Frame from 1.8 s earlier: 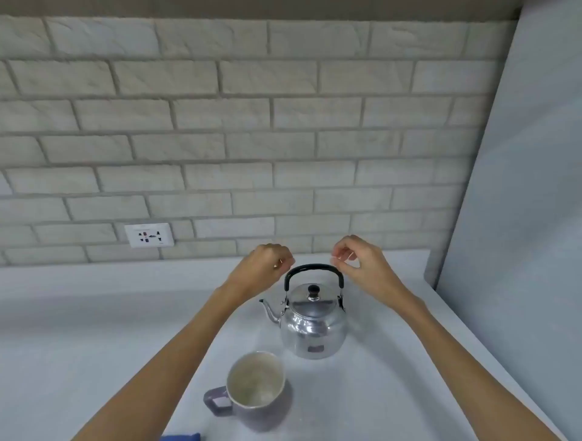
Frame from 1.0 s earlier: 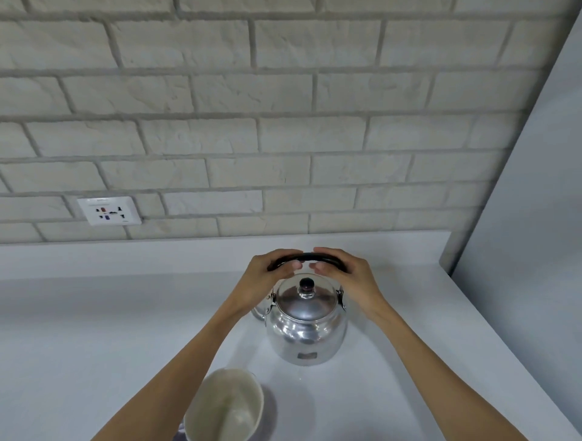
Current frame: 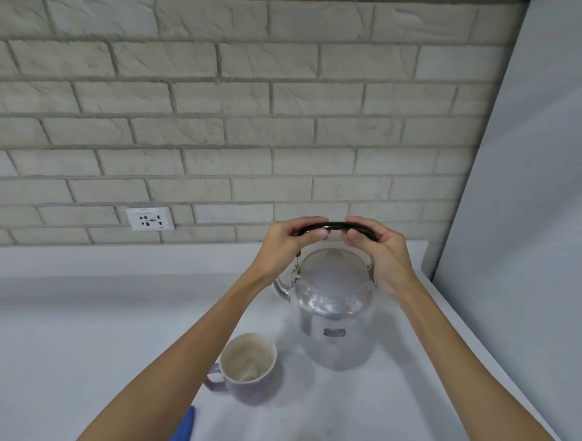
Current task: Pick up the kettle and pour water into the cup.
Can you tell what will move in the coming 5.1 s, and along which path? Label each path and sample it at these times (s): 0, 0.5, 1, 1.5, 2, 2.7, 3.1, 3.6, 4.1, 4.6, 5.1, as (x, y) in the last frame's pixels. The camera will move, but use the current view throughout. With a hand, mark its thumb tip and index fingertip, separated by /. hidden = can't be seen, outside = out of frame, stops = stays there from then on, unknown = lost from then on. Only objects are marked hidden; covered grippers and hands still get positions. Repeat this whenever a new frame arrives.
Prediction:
silver kettle with black handle: (334, 300) (340, 352) (339, 366) (343, 361) (344, 359) (349, 351) (350, 347) (353, 340) (355, 335) (354, 337) (342, 353)
left hand: (326, 233)/(328, 219) (295, 285)/(295, 257) (249, 394)/(246, 327) (253, 392)/(248, 329) (253, 392)/(248, 329) (253, 391)/(248, 329) (253, 391)/(250, 329) (252, 392)/(249, 329) (252, 392)/(248, 330) (252, 392)/(249, 330) (253, 393)/(246, 325)
right hand: (348, 235)/(347, 218) (345, 269)/(342, 249) (327, 286)/(322, 264) (313, 287)/(306, 268) (308, 286)/(300, 267) (308, 279)/(301, 261) (308, 275)/(301, 258) (311, 271)/(303, 255) (311, 266)/(303, 252) (308, 269)/(299, 253) (321, 276)/(314, 260)

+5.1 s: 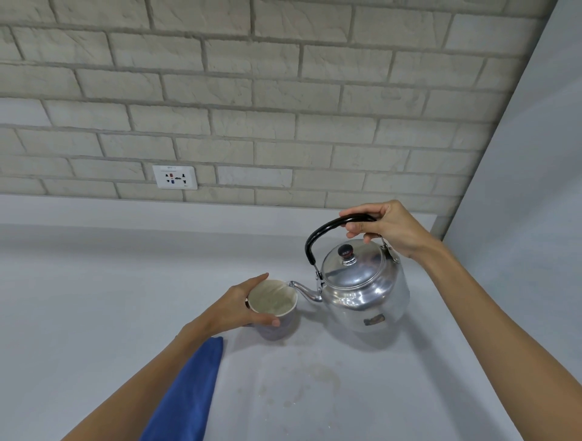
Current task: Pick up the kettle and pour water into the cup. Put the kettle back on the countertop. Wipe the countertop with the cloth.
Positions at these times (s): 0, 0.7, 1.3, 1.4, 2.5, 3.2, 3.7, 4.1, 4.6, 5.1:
silver kettle with black handle: (363, 288) (351, 274) (331, 275) (329, 272) (327, 262) stops
blue folded cloth: (188, 400) (188, 400) (188, 400) (188, 400) (188, 400) (188, 400) (188, 400) (204, 389) (231, 391) (274, 406)
left hand: (279, 324)/(270, 272) (341, 222)/(339, 210) (324, 225)/(329, 224) (324, 223)/(328, 222) (325, 214)/(328, 214) (311, 216)/(315, 212) (234, 311)/(246, 307) (175, 414)/(142, 403) (202, 405)/(197, 409) (237, 409)/(218, 420)
right hand: (347, 227)/(340, 213) (360, 222)/(357, 206) (339, 229)/(339, 220) (339, 227)/(339, 220) (341, 220)/(339, 214) (349, 215)/(349, 210) (269, 323)/(265, 325) (205, 349)/(214, 338) (233, 344)/(222, 339) (272, 372)/(266, 350)

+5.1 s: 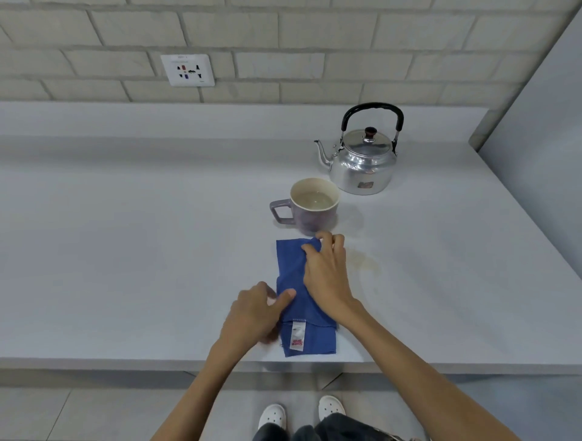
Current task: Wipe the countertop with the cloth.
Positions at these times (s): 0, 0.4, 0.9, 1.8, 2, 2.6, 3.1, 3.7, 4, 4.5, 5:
blue folded cloth: (305, 296) (303, 306) (357, 306) (398, 294) (374, 270) (392, 315) (386, 248) (347, 325) (353, 307) (278, 296) (280, 299)
left hand: (291, 287)/(273, 297) (267, 257)/(267, 246) (291, 269)/(280, 244) (287, 270)/(279, 247) (288, 270)/(280, 246) (290, 270)/(280, 246) (289, 270)/(279, 246) (285, 268)/(279, 245) (276, 264)/(276, 248) (254, 264)/(260, 253) (265, 310)/(255, 281)
right hand: (316, 261)/(308, 244) (280, 272)/(279, 252) (339, 270)/(336, 248) (382, 258)/(379, 236) (361, 239)/(359, 218) (375, 282)/(369, 255) (376, 221)/(374, 208) (327, 300)/(320, 270) (327, 279)/(322, 251) (257, 272)/(264, 238) (267, 251)/(268, 248)

